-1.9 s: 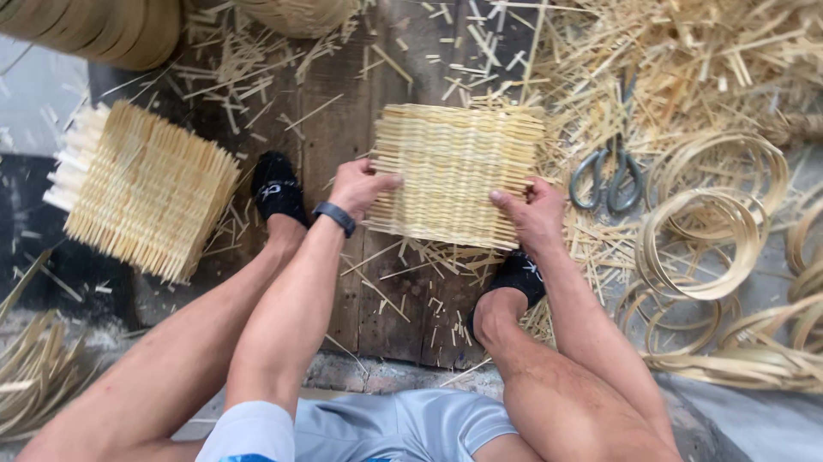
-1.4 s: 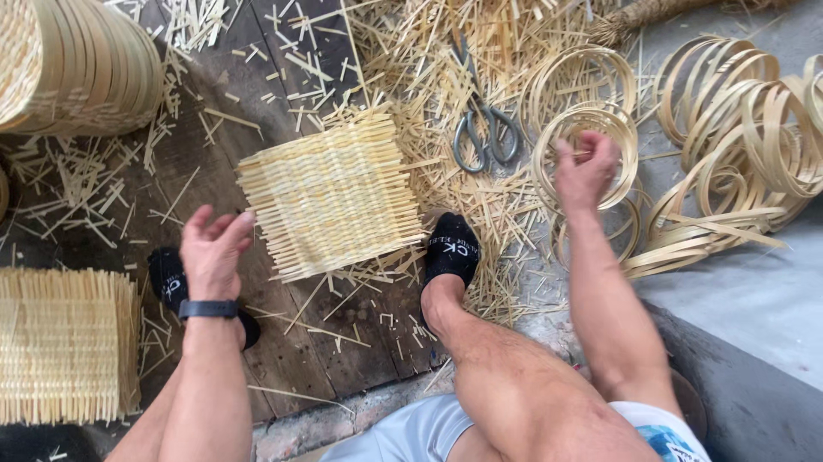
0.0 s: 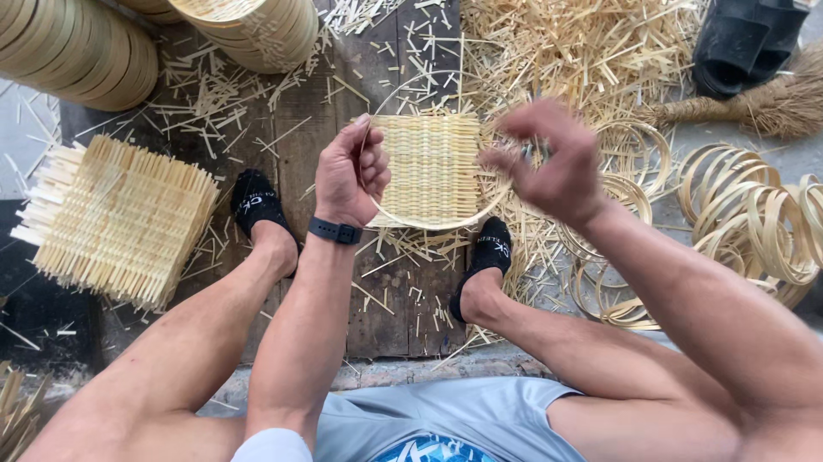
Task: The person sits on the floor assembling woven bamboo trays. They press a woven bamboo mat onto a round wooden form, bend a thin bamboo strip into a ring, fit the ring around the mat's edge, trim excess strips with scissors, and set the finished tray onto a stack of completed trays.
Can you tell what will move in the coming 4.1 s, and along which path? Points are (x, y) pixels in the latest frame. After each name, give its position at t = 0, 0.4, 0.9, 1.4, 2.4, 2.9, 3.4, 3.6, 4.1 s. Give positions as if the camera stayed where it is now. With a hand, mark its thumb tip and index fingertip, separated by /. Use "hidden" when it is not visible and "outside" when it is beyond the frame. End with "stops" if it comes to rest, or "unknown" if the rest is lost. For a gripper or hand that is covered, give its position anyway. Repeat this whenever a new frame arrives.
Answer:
woven bamboo mat: (424, 169) (424, 169) (424, 169) (424, 169) (424, 169) (424, 169) (424, 151) (427, 157) (409, 168)
thin bamboo ring: (435, 151) (419, 179) (417, 177) (405, 154) (410, 175) (411, 173) (414, 167) (418, 165) (406, 162)
left hand: (361, 112)/(377, 132) (352, 116)/(351, 142) (370, 115)/(372, 139) (334, 136)/(346, 155) (367, 174)/(358, 167) (370, 175)/(363, 169) (403, 133)/(397, 116) (417, 131)/(418, 127) (414, 124)/(416, 131)
right hand: (484, 162)/(488, 140) (477, 122)/(482, 160) (487, 126)/(477, 160) (471, 145)/(457, 148) (459, 179)/(464, 169) (460, 177)/(464, 169) (409, 236)/(408, 165) (387, 241)/(389, 180) (423, 143)/(430, 128)

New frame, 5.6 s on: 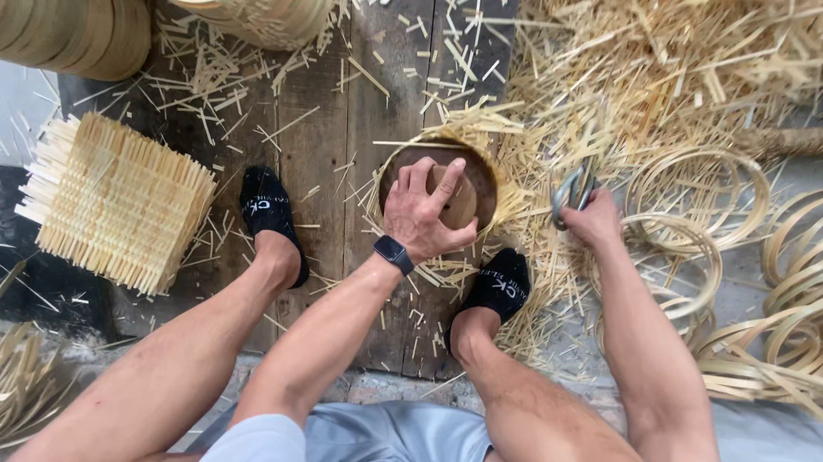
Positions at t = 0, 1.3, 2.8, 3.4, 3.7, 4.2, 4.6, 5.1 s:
woven bamboo mat: (444, 190) (452, 203) (441, 205) (440, 210) (439, 207) (437, 205) (438, 206) (445, 214)
thin bamboo ring: (437, 195) (448, 204) (441, 205) (440, 210) (439, 207) (437, 205) (438, 206) (445, 214)
round dark wooden form: (438, 195) (449, 204) (442, 206) (441, 211) (439, 208) (437, 207) (438, 208) (445, 215)
grey metal scissors: (579, 182) (532, 213) (524, 196) (511, 187) (508, 186) (516, 191) (518, 192) (510, 191)
left hand: (466, 224)/(458, 162) (476, 237)/(454, 167) (451, 250)/(463, 186) (455, 239)/(462, 180) (440, 246)/(469, 193) (446, 242)/(460, 181) (454, 247)/(463, 179) (443, 257)/(482, 208)
right hand: (555, 212)/(584, 200) (535, 233)/(561, 224) (546, 202)/(560, 197) (541, 204)/(557, 192) (534, 200)/(555, 193) (540, 195)/(554, 196) (540, 196)/(556, 194) (534, 210)/(557, 193)

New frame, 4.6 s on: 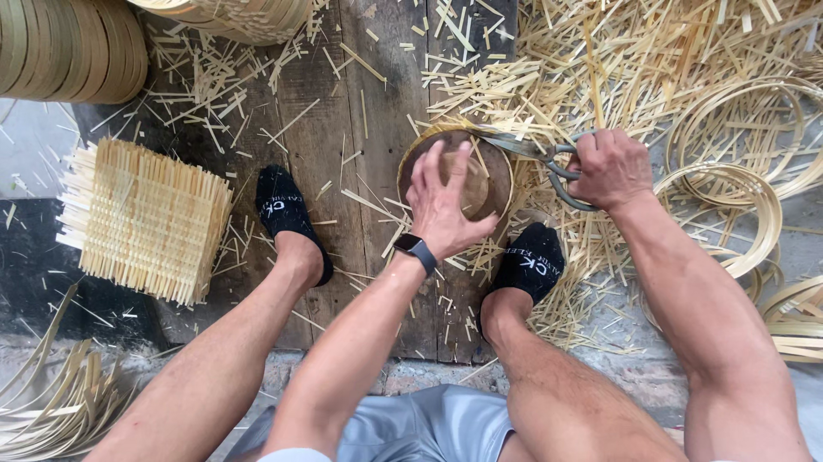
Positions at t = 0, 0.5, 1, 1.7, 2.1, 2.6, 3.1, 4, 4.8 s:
woven bamboo mat: (455, 181) (464, 188) (470, 196) hidden hidden hidden (462, 194) (459, 162) (395, 155)
thin bamboo ring: (455, 181) (464, 188) (470, 196) (469, 202) (468, 202) (467, 200) (462, 194) (459, 162) (395, 155)
round dark wooden form: (455, 182) (464, 190) (471, 199) (467, 205) (466, 205) (465, 202) (463, 194) (460, 162) (554, 169)
grey metal scissors: (543, 154) (533, 155) (536, 156) (608, 99) stops
left hand: (478, 223)/(478, 147) (467, 234)/(503, 177) (459, 237)/(508, 208) (487, 168)/(474, 145) (487, 162)/(476, 143) (488, 149)/(477, 136) (419, 189)/(415, 183) (432, 203)/(430, 192) (323, 141)/(356, 146)
right hand: (568, 156)/(586, 152) (563, 172)/(588, 150) (566, 171)/(584, 157) (507, 191)/(509, 191) (508, 190)/(515, 187) (505, 182)/(511, 180) (510, 205)/(510, 206) (511, 189)/(531, 174) (568, 183)/(582, 143)

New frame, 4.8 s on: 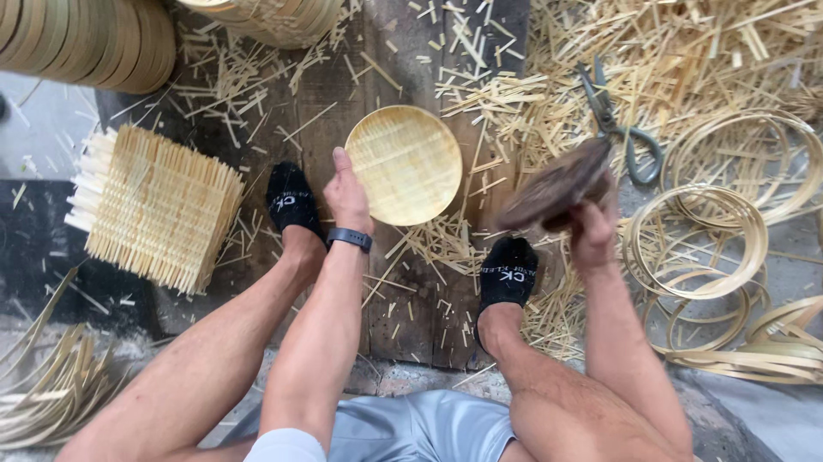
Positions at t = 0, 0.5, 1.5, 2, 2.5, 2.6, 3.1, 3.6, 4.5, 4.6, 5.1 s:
woven bamboo mat: (404, 164) (425, 160) outside outside outside stops
thin bamboo ring: (404, 164) (426, 160) outside outside hidden hidden hidden hidden hidden hidden hidden
round dark wooden form: (556, 186) (585, 183) (583, 177) (590, 170) (443, 161) (447, 152) (450, 148) (446, 154) stops
woven bamboo mat: hidden hidden hidden hidden (143, 190) (143, 190) (159, 151) (185, 146) (202, 149) (196, 149) (228, 138)
bunch of square woven bamboo mats: (162, 209) (162, 209) (162, 209) (162, 209) (162, 209) (162, 209) (165, 164) (191, 166) (205, 155) (231, 162) (231, 162)
left hand: (337, 146)/(366, 153) (388, 217)/(407, 197) outside outside (393, 150)/(387, 130) (305, 154)/(287, 116) (233, 184)/(215, 154) (229, 164)/(239, 155) (277, 204)/(240, 174) (267, 195)/(252, 182) (270, 157)/(273, 168)
right hand: (568, 199)/(582, 164) (556, 193)/(610, 148) (560, 185)/(615, 136) (572, 167)/(638, 128) (496, 160)/(495, 161) (501, 167)/(501, 173) (502, 175)/(500, 181) (505, 180)/(502, 181) (511, 186)/(507, 184) (513, 188)/(510, 186) (534, 178)/(516, 180)

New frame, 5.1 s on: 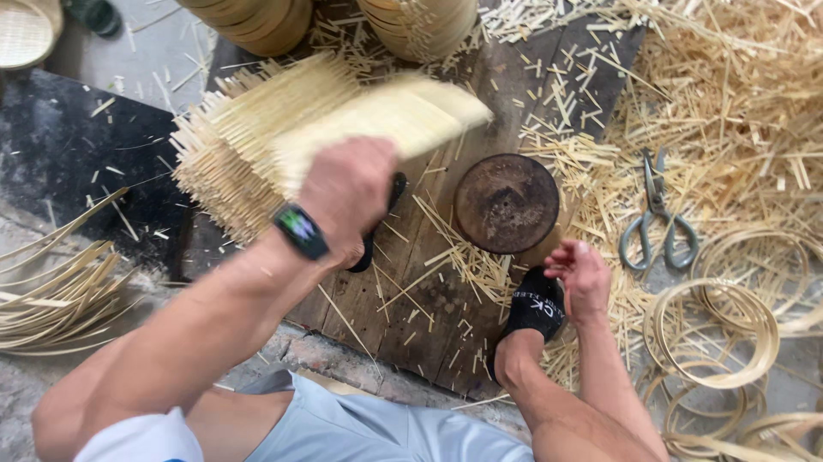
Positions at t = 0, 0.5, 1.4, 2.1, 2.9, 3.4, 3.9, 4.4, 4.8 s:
woven bamboo mat: (383, 128) (516, 209) (508, 211) stops
thin bamboo ring: (711, 332) (711, 332) (715, 357) (747, 367) (530, 341) (510, 213) (524, 228) (504, 211) (502, 213)
left hand: (379, 155)/(373, 165) (460, 207)/(441, 176) (407, 191)/(384, 164) (417, 181)/(405, 156) (548, 178)/(534, 244) (452, 146)/(468, 168) (465, 153)/(457, 184) (459, 181)/(457, 173) (457, 184)/(452, 177)
right hand: (581, 244)/(562, 241) (549, 233)/(556, 224) (706, 307)/(716, 321) outside/(804, 409) (546, 247)/(550, 246) (652, 184)/(612, 209) (623, 200)/(585, 218) (556, 217)/(563, 209) (556, 218)/(561, 214)

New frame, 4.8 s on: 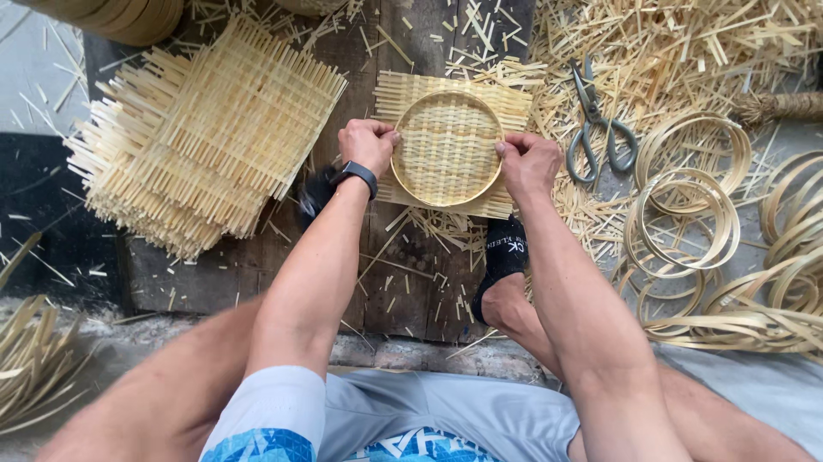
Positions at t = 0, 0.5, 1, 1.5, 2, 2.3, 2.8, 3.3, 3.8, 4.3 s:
grey metal scissors: (595, 124) (595, 124) (595, 124) (595, 124) (595, 124) (595, 124) (595, 124) (583, 151) (535, 202) (539, 172)
woven bamboo mat: (450, 144) (450, 144) (463, 131) (470, 145) (451, 157) (451, 157) (469, 143) (459, 145) (463, 154) (471, 158)
thin bamboo ring: (447, 149) (449, 155) (457, 153) (461, 154) (450, 160) (450, 158) (466, 146) (455, 149) (461, 157) (470, 159)
left hand: (397, 131)/(390, 124) (399, 137)/(392, 132) (460, 101)/(460, 86) (463, 101)/(467, 95) (464, 97)/(464, 102) (467, 93)/(466, 96) (448, 183)/(459, 177) (485, 163)/(452, 106) (470, 192)/(484, 130) (491, 188)/(484, 127)
right hand: (502, 142)/(506, 137) (500, 148)/(507, 142) (419, 209)/(429, 152) (419, 210)/(421, 165) (478, 100)/(487, 128) (479, 97)/(478, 126) (615, 185)/(627, 187) (568, 181)/(569, 173) (516, 187)/(516, 208) (539, 193)/(570, 188)

